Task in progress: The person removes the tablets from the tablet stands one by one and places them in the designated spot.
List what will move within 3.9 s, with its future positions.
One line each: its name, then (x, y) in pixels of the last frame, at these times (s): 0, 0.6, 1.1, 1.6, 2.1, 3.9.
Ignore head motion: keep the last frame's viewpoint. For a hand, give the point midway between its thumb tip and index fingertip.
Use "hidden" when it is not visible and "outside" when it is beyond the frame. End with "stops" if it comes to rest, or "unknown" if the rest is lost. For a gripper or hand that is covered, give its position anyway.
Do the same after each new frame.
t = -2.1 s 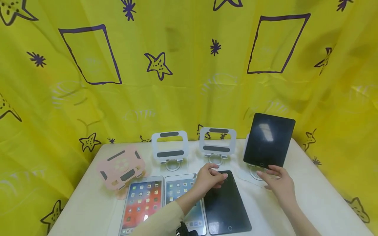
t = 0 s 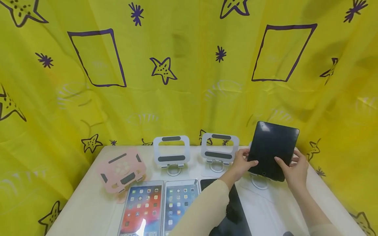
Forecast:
black tablet: (273, 151) (275, 154) (278, 155) (273, 157) (271, 169) (268, 213)
left hand: (257, 157) (257, 156) (258, 157) (255, 157) (256, 173) (252, 214)
right hand: (290, 154) (293, 161) (295, 162) (292, 163) (291, 174) unknown

